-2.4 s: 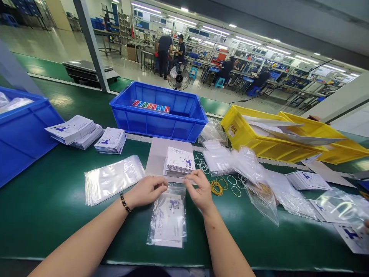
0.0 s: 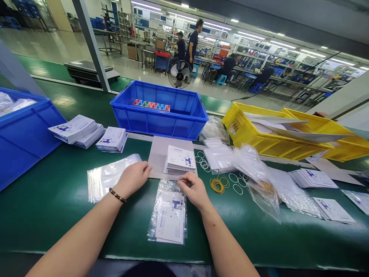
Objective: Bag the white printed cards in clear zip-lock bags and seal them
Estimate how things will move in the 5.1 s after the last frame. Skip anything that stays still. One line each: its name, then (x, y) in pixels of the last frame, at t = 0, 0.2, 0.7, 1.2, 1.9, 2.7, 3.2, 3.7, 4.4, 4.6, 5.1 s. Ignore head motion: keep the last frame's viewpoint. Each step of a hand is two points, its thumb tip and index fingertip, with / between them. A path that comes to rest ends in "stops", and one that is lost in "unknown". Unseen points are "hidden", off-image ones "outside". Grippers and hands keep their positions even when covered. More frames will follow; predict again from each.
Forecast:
clear zip-lock bag: (115, 175) (118, 173) (161, 196) (162, 209) (163, 207) (165, 213) (165, 217) (165, 219) (168, 212) stops
white printed card: (182, 157) (182, 157) (182, 157) (182, 157) (182, 157) (182, 157) (181, 157) (183, 173) (169, 219) stops
left hand: (151, 168)/(148, 175) (137, 172)/(130, 176) (164, 184)/(157, 192) (170, 178)/(165, 188) (170, 182)/(162, 191) (164, 187)/(158, 192) (168, 196)/(165, 199) (168, 192)/(167, 197) (172, 187)/(169, 188) (171, 185)/(168, 190) (169, 184)/(168, 189)
right hand: (179, 183)/(178, 184) (179, 181)/(178, 186) (168, 185)/(164, 183) (169, 186)/(165, 184) (173, 182)/(171, 182) (183, 175)/(185, 163) (192, 168)/(192, 159) (201, 167)/(201, 163) (176, 193)/(176, 192) (176, 190)/(175, 186) (174, 187)/(174, 192)

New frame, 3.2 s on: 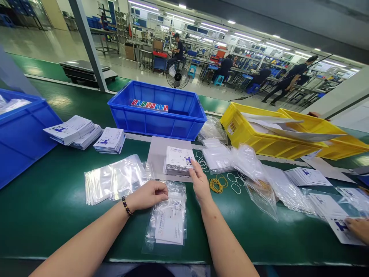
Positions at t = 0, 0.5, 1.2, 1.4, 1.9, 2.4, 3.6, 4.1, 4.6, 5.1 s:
white printed card: (180, 157) (182, 173) (169, 220) stops
clear zip-lock bag: (127, 176) (127, 176) (127, 176) (127, 176) (127, 176) (129, 176) (142, 197) (153, 203) (167, 210) (165, 216)
white printed card: hidden (179, 157) (179, 157) (179, 157) (179, 157) (179, 157) (179, 157) (179, 157) (179, 157) (192, 157)
left hand: (167, 197)/(165, 199) (167, 193)/(167, 198) (171, 188)/(168, 189) (170, 186)/(167, 190) (169, 185)/(167, 190) (145, 184)/(144, 185) (168, 185)/(162, 195) (159, 174)/(160, 181) (162, 188)/(160, 194) (166, 193)/(165, 197)
right hand: (191, 168)/(191, 159) (200, 167)/(200, 163) (176, 193)/(175, 193) (176, 190)/(174, 187) (173, 187)/(174, 193) (174, 185)/(174, 189) (171, 183)/(170, 192) (170, 186)/(164, 188) (181, 176)/(182, 168) (202, 166)/(207, 157)

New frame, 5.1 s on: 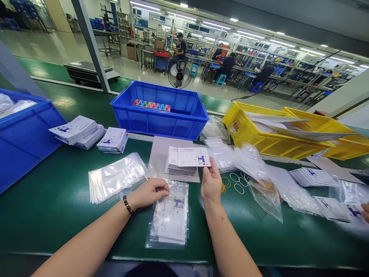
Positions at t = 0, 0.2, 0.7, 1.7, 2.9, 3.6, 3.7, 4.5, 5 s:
clear zip-lock bag: (167, 215) (167, 217) (156, 216) (165, 213) (169, 216) (169, 216) (169, 216) (169, 216) hidden
white printed card: (194, 157) (192, 160) (181, 189) (166, 220) (171, 218) stops
clear zip-lock bag: hidden hidden hidden (132, 190) (151, 199) (156, 194) (156, 193) (159, 194) (167, 210)
left hand: (168, 192)/(168, 197) (170, 195)/(169, 199) (173, 192)/(172, 197) (174, 188)/(171, 193) (169, 178)/(165, 189) (170, 185)/(161, 194) (170, 185)/(160, 194) (162, 174)/(160, 182) (164, 186)/(159, 192)
right hand: (204, 166)/(209, 157) (206, 164)/(208, 159) (190, 175)/(188, 174) (174, 188)/(176, 193) (172, 186)/(165, 180) (174, 184)/(173, 194) (173, 184)/(172, 195) (172, 186)/(167, 187) (185, 175)/(185, 167)

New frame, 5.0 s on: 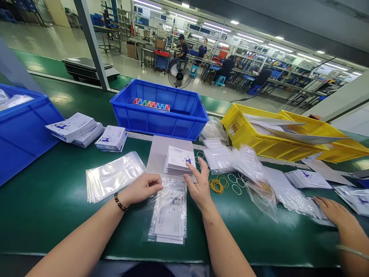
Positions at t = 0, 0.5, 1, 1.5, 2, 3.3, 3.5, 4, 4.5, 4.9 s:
white printed card: (182, 158) (193, 160) (165, 213) (161, 214) (166, 212) (171, 215) stops
clear zip-lock bag: hidden hidden hidden hidden (117, 175) (115, 173) (117, 172) (165, 201) (164, 205) (170, 209)
left hand: (163, 186)/(158, 191) (167, 191)/(165, 195) (170, 184)/(168, 188) (171, 181)/(165, 187) (171, 181)/(166, 186) (140, 167)/(135, 172) (128, 173)/(124, 175) (170, 191)/(163, 197) (174, 178)/(168, 187) (173, 185)/(164, 191)
right hand: (184, 175)/(184, 167) (204, 166)/(206, 159) (176, 190)/(177, 195) (174, 193)/(171, 195) (177, 190)/(175, 179) (182, 178)/(178, 179) (180, 180)/(176, 183) (172, 183)/(166, 178) (173, 184)/(171, 187) (180, 178)/(177, 186)

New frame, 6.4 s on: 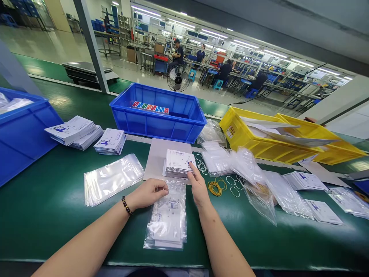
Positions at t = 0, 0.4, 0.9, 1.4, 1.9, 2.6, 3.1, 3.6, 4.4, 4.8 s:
white printed card: (180, 161) (183, 172) (164, 221) (169, 218) stops
clear zip-lock bag: (114, 178) (114, 178) (114, 178) (114, 178) (114, 178) (115, 175) (141, 172) (160, 206) (165, 209) (167, 210)
left hand: (167, 191)/(166, 197) (169, 192)/(168, 198) (170, 186)/(170, 191) (171, 185)/(167, 190) (172, 187)/(171, 190) (130, 176)/(125, 178) (145, 181)/(141, 187) (171, 177)/(167, 189) (168, 179)/(161, 190) (165, 189)/(163, 191)
right hand: (190, 171)/(190, 162) (197, 170)/(196, 165) (175, 195)/(176, 198) (176, 189)/(178, 189) (175, 187)/(174, 191) (175, 184)/(171, 184) (169, 188)/(165, 192) (173, 187)/(166, 178) (172, 188)/(170, 182) (176, 192)/(178, 198)

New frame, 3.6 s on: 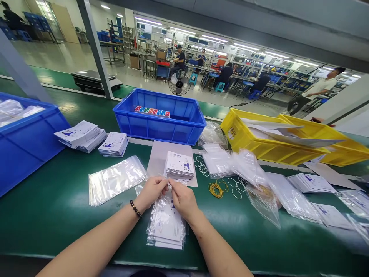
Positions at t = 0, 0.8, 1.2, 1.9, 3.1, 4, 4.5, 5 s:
clear zip-lock bag: (160, 206) (165, 209) (167, 211) (163, 214) (166, 213) stops
white printed card: (180, 163) (180, 163) (180, 163) (186, 163) (167, 217) (169, 221) (169, 217) (169, 217)
clear zip-lock bag: (118, 179) (118, 179) (118, 179) (118, 179) (118, 179) (118, 179) (115, 178) (157, 196)
left hand: (170, 178)/(167, 190) (168, 180)/(161, 190) (165, 189)/(163, 192) (169, 183)/(170, 172) (171, 188)/(170, 194) (171, 189)/(169, 193) (145, 169)/(141, 168) (163, 183)/(159, 180)
right hand: (173, 188)/(166, 179) (171, 189)/(169, 183) (175, 192)/(177, 198) (196, 171)/(197, 162) (178, 190)/(176, 193) (174, 189)/(176, 194) (178, 183)/(176, 181) (170, 184)/(166, 184)

